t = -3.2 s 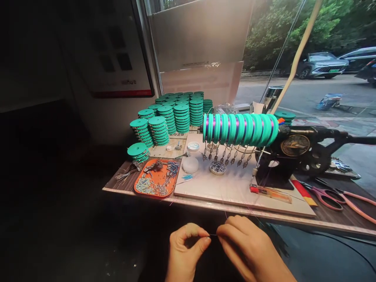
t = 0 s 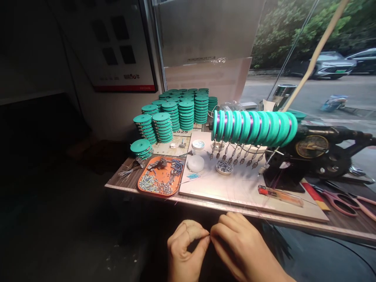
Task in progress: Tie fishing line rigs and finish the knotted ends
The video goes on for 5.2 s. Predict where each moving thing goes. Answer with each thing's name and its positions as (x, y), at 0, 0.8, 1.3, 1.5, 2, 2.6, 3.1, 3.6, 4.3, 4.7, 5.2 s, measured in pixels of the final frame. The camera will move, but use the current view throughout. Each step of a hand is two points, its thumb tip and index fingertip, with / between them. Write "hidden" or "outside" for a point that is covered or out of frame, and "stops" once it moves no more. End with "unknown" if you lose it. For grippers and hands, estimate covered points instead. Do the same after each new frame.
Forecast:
left hand: (207, 233)/(211, 238) (205, 233)/(212, 240) (205, 232)/(211, 239) (205, 232)/(211, 238) (205, 232)/(212, 240) (201, 233)/(209, 243) (203, 234)/(210, 243) (202, 233)/(210, 243) (193, 227)/(197, 233) (184, 230)/(188, 235) (183, 230)/(187, 236)
right hand: (217, 234)/(215, 245) (217, 234)/(216, 247) (217, 234)/(214, 244) (216, 233)/(214, 244) (216, 234)/(214, 245) (215, 235)/(214, 246) (215, 235)/(213, 246) (214, 235)/(212, 245) (201, 184)/(200, 190) (194, 173)/(196, 178) (180, 185)/(184, 189)

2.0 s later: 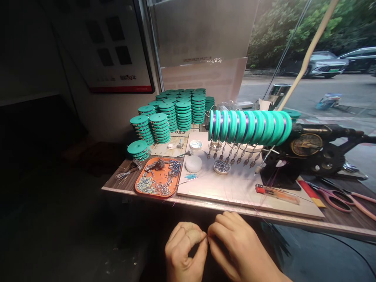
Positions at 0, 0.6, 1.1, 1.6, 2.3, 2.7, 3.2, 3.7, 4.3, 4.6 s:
left hand: (203, 233)/(210, 242) (199, 235)/(207, 244) (201, 235)/(208, 244) (200, 235)/(208, 245) (191, 229)/(195, 235) (182, 232)/(186, 237) (181, 232)/(185, 237) (183, 234)/(186, 241) (208, 241)/(208, 244) (205, 240)/(208, 242)
right hand: (214, 234)/(213, 246) (213, 236)/(212, 247) (213, 236)/(211, 247) (212, 236)/(210, 246) (198, 185)/(198, 190) (192, 174)/(193, 179) (178, 186)/(182, 190) (178, 180)/(180, 186) (211, 242)/(210, 244) (208, 241)/(207, 243)

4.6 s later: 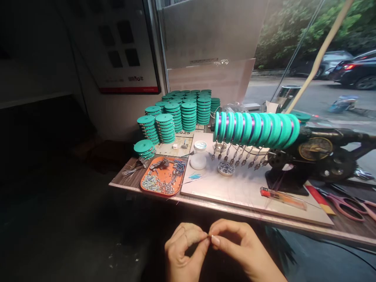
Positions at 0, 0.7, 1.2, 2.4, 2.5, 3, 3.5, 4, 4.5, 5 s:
thin pink fishing line: hidden hidden hidden hidden (233, 232) (225, 219) (225, 219) stops
left hand: (207, 238)/(210, 240) (207, 236)/(210, 240) (203, 236)/(210, 245) (209, 231)/(211, 237) (208, 232)/(208, 237) (209, 249)/(210, 252) (205, 244)/(208, 250) (202, 243)/(210, 250) stops
right hand: (210, 238)/(210, 241) (209, 237)/(209, 240) (208, 237)/(210, 244) (259, 189)/(257, 198) (258, 212)/(245, 215) (225, 242)/(217, 245) (219, 244)/(214, 252) (217, 242)/(212, 252) stops

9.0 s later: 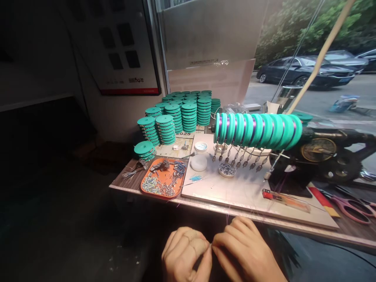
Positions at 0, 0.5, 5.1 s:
right hand: (220, 240)/(216, 251) (219, 240)/(216, 253) outside

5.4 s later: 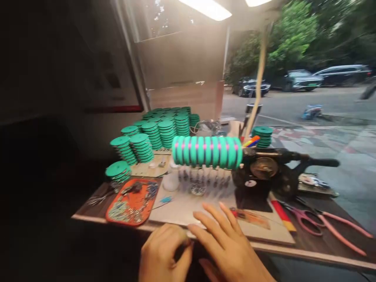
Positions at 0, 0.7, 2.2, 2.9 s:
right hand: (206, 251)/(192, 235) (185, 249)/(182, 260) (187, 258)/(183, 270) (186, 261)/(183, 266)

